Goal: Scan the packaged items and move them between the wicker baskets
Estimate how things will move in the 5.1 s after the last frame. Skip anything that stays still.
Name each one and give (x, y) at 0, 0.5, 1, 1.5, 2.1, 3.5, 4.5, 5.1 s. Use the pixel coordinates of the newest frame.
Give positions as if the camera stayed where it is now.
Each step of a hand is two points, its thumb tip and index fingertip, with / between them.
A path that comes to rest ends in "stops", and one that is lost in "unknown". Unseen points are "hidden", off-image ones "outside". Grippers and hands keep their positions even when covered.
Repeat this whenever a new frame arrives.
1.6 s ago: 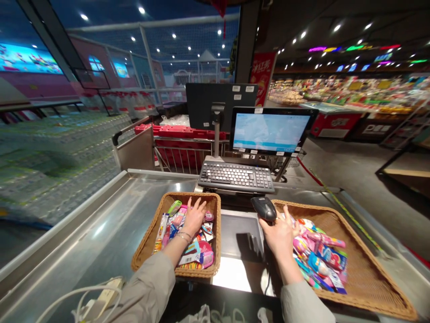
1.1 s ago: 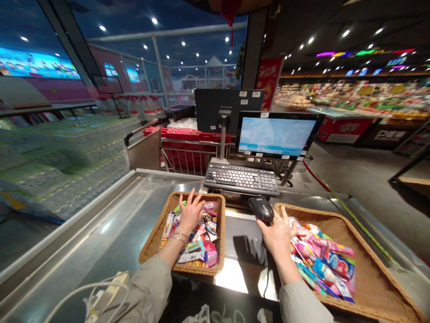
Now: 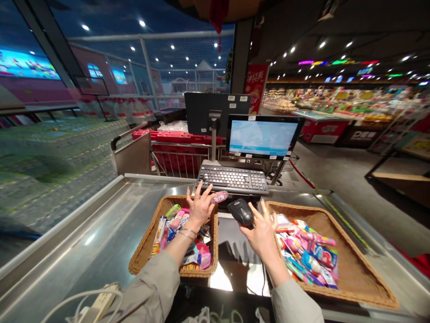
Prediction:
black handheld barcode scanner: (241, 212) (238, 214) (238, 214) (240, 214) (254, 214) (333, 240) (349, 248) (306, 220)
small pink candy pack: (219, 197) (219, 196) (220, 197) (221, 197) (231, 197) (284, 221) (288, 230) (288, 230)
left hand: (215, 202)/(216, 195) (215, 202)/(217, 195) (216, 202)/(217, 195) (216, 201)/(218, 195) (226, 201)/(229, 194) (280, 220)/(285, 216) (289, 222)/(295, 208) (260, 214)/(261, 201)
right hand: (244, 223)/(243, 220) (241, 225)/(240, 221) (241, 225)/(240, 221) (242, 226)/(241, 223) (255, 227)/(253, 224) (327, 248)/(330, 245) (342, 252)/(344, 252) (300, 225)/(302, 226)

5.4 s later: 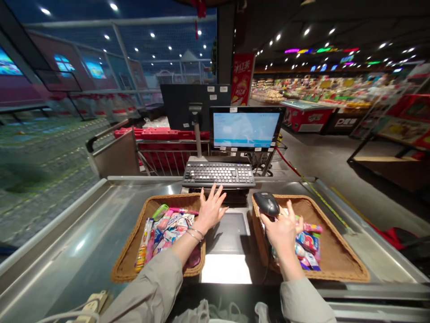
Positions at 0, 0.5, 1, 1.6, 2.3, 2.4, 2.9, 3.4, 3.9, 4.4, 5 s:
black handheld barcode scanner: (267, 205) (239, 200) (231, 202) (230, 203) (231, 204) (232, 203) (233, 204) (231, 205) (228, 209) (224, 210) (224, 211)
long white and blue candy stick pack: hidden hidden (170, 263) (170, 263) (171, 264) (172, 261) (174, 242) (187, 217) (196, 202) (204, 196) (208, 194)
left hand: (227, 207)/(227, 194) (194, 212)/(193, 200) (180, 231)/(180, 219) (170, 255)/(169, 247) (161, 271)/(161, 266) (162, 270)/(162, 263) (171, 247)/(170, 243) (179, 224)/(181, 219) (188, 209)/(190, 204) (196, 202)/(199, 198) (201, 200)/(203, 196)
right hand: (262, 210)/(265, 211) (235, 207)/(239, 205) (229, 210)/(231, 206) (228, 211)/(231, 208) (229, 212)/(232, 207) (230, 212)/(233, 208) (231, 212)/(234, 207) (230, 213)/(232, 207) (227, 217)/(228, 214) (225, 220)/(225, 216) (226, 221)/(226, 215)

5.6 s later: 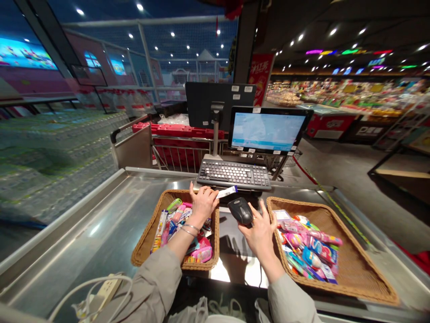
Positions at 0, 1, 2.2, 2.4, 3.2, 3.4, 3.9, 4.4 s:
black handheld barcode scanner: (241, 211) (253, 212) (309, 228) (318, 231) (352, 251) (344, 245) (313, 226) (279, 212)
long white and blue candy stick pack: (226, 192) (234, 192) (270, 205) (274, 208) (286, 243) stops
left hand: (218, 197)/(220, 193) (226, 198)/(228, 194) (262, 204)/(265, 202) (267, 206)/(270, 204) (283, 218)/(300, 217) (280, 217)/(291, 214) (257, 212)/(266, 206) (228, 210)/(234, 202)
right hand: (242, 221)/(242, 217) (254, 222)/(254, 217) (301, 232)/(307, 229) (312, 237)/(317, 234) (341, 254)/(345, 252) (335, 250)/(340, 248) (306, 232)/(311, 230) (275, 219)/(277, 217)

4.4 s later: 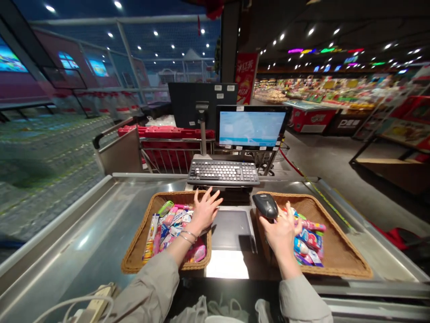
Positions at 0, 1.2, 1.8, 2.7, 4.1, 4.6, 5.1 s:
black handheld barcode scanner: (266, 205) (230, 203) (229, 203) (232, 204) (234, 203) (238, 204) (239, 204)
flat teal package with colorful stripes: hidden (178, 250) (178, 250) (180, 249) (187, 222) (189, 219) (188, 215)
left hand: (218, 208)/(224, 200) (181, 238)/(181, 224) (166, 262)/(166, 254) (172, 251)/(168, 249) (177, 231)/(178, 224) (178, 227)/(182, 221) (182, 221)/(182, 215)
right hand: (262, 212)/(265, 211) (229, 211)/(231, 207) (228, 212)/(230, 207) (231, 212)/(233, 207) (234, 211)/(235, 207) (237, 211)/(238, 205) (238, 211)/(240, 206)

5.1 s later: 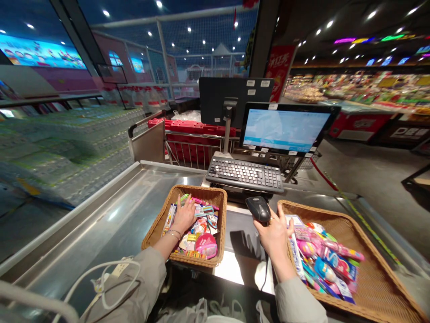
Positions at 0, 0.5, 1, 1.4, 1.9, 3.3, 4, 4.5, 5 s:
black handheld barcode scanner: (259, 209) (258, 209) (256, 208) (257, 209) (258, 211) (257, 218) (264, 216) (284, 221) (315, 233)
flat teal package with colorful stripes: (204, 210) (206, 203) (210, 195) (219, 193) (230, 193) (242, 196) (248, 195) (262, 199) (278, 206)
left hand: (197, 215)/(198, 208) (196, 207)/(200, 201) (199, 200)/(201, 193) (208, 199)/(210, 190) (219, 199)/(221, 190) (232, 200)/(234, 191) (237, 199)/(240, 190) (249, 201)/(253, 193) (267, 207)/(272, 199)
right hand: (257, 217)/(259, 211) (257, 217)/(258, 212) (257, 218)/(257, 213) (259, 218)/(259, 216) (260, 222)/(260, 221) (260, 230)/(258, 229) (265, 229)/(264, 224) (283, 231)/(284, 228) (310, 241)/(313, 238)

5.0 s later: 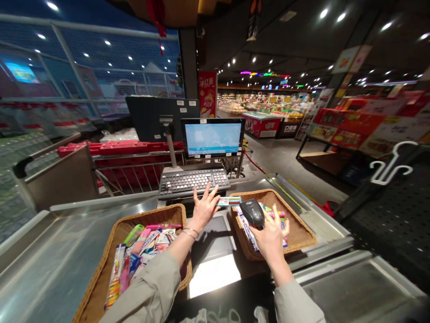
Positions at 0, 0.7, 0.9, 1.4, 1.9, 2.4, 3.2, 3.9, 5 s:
black handheld barcode scanner: (253, 212) (283, 218) (291, 221) (303, 227) (293, 221) (259, 208) (219, 208) (205, 212) (205, 212)
flat teal package with colorful stripes: (229, 201) (247, 209) (253, 212) (268, 217) (273, 240) stops
left hand: (220, 206)/(221, 197) (237, 209)/(240, 203) (242, 211)/(246, 205) (260, 217)/(263, 209) (255, 215)/(254, 201) (224, 209)/(220, 198) (178, 224)/(173, 213) (140, 243)/(138, 233) (136, 265)/(129, 266)
right hand: (251, 219)/(253, 216) (280, 225)/(283, 222) (285, 228)/(289, 226) (297, 233)/(299, 232) (288, 228)/(291, 226) (255, 214)/(259, 213) (217, 215)/(220, 210) (204, 220)/(207, 216) (204, 221)/(206, 218)

